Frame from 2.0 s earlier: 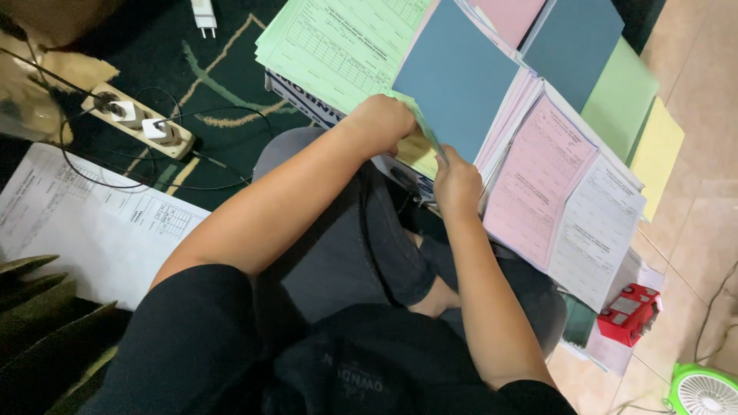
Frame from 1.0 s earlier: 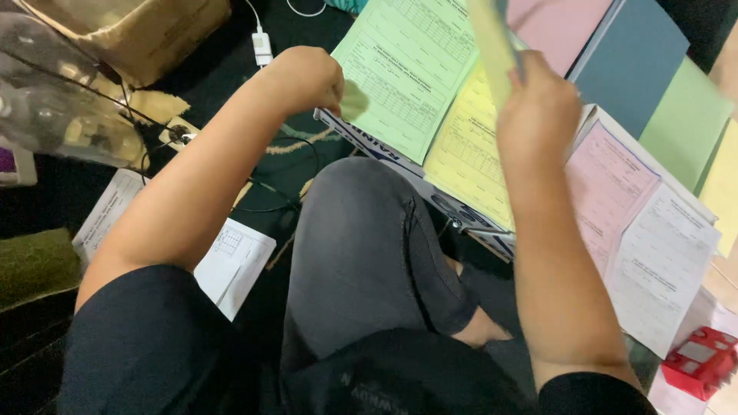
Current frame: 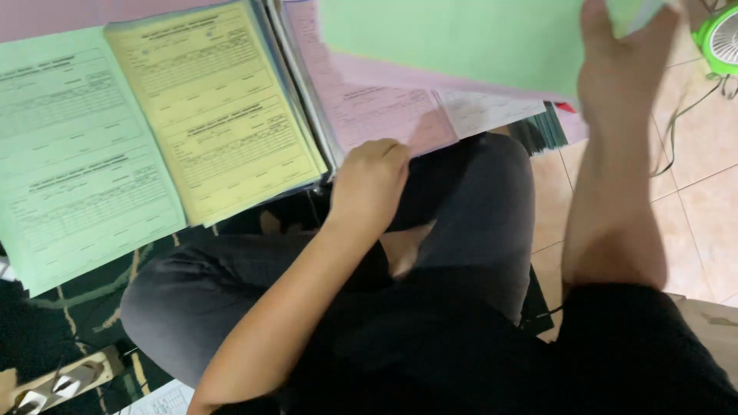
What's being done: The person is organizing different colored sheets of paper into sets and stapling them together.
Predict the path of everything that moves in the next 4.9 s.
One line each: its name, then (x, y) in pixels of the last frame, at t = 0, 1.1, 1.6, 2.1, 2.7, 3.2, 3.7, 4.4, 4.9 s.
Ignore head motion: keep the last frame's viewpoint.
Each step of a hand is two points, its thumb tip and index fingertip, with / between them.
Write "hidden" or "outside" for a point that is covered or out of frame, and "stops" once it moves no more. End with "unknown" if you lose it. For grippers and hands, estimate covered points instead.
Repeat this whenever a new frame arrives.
bundle of colored sheets with blue cover: (461, 40) (476, 48) (366, 61) (378, 21) (206, 60) (203, 57) stops
left hand: (402, 166)/(404, 161) (481, 111)/(482, 106) (374, 169)/(361, 170) (311, 128)/(299, 122) (221, 182)/(214, 160) (217, 183)/(214, 156) (204, 186)/(202, 156) (202, 179)/(202, 159) (204, 155)/(204, 152)
right hand: (598, 9)/outside (522, 107)/(524, 92) (422, 122)/(404, 122) (449, 69)/(463, 52) (265, 132)/(254, 124) (261, 142)/(257, 131) (263, 142)/(255, 130) (265, 144)/(255, 130) (251, 163)/(257, 134)

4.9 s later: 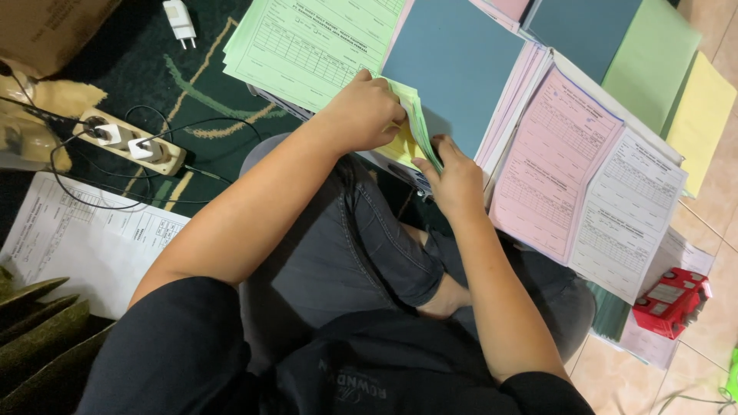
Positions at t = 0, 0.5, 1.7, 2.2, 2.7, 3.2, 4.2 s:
bundle of colored sheets with blue cover: (458, 69) (455, 70) outside (354, 28) (353, 33) (348, 34) hidden
left hand: (388, 128)/(388, 125) (381, 123)/(386, 123) (271, 84)/(273, 73) (256, 88)/(266, 88) (250, 90)/(258, 85) (275, 83)/(270, 82) (586, 279)/(584, 266)
right hand: (415, 159)/(434, 144) (417, 160)/(435, 146) (379, 57)/(368, 53) (336, 102)/(341, 99) (322, 130)/(340, 103) (328, 111)/(335, 109) unknown

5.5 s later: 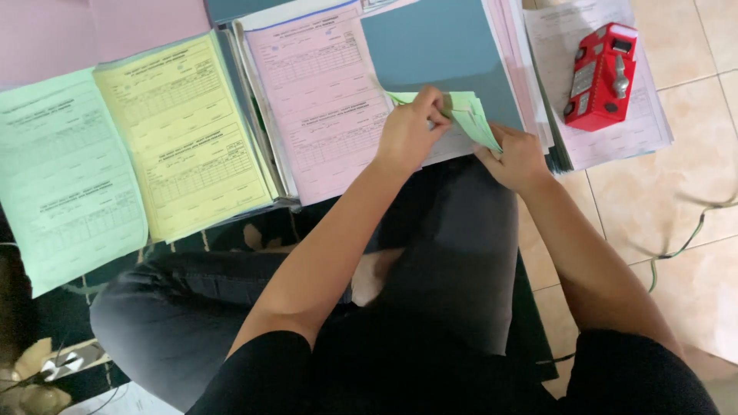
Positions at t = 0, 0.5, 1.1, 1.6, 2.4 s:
bundle of colored sheets with blue cover: (450, 58) (383, 52) (312, 87) (297, 91) (130, 108)
left hand: (446, 130)/(437, 113) (324, 208)/(305, 183) (310, 175)/(306, 180) (272, 168)/(278, 178) (177, 206)/(163, 203)
right hand: (475, 147)/(479, 126) (436, 99)/(425, 78) (372, 167)/(360, 149) (388, 146)/(400, 139) (197, 179)/(198, 168)

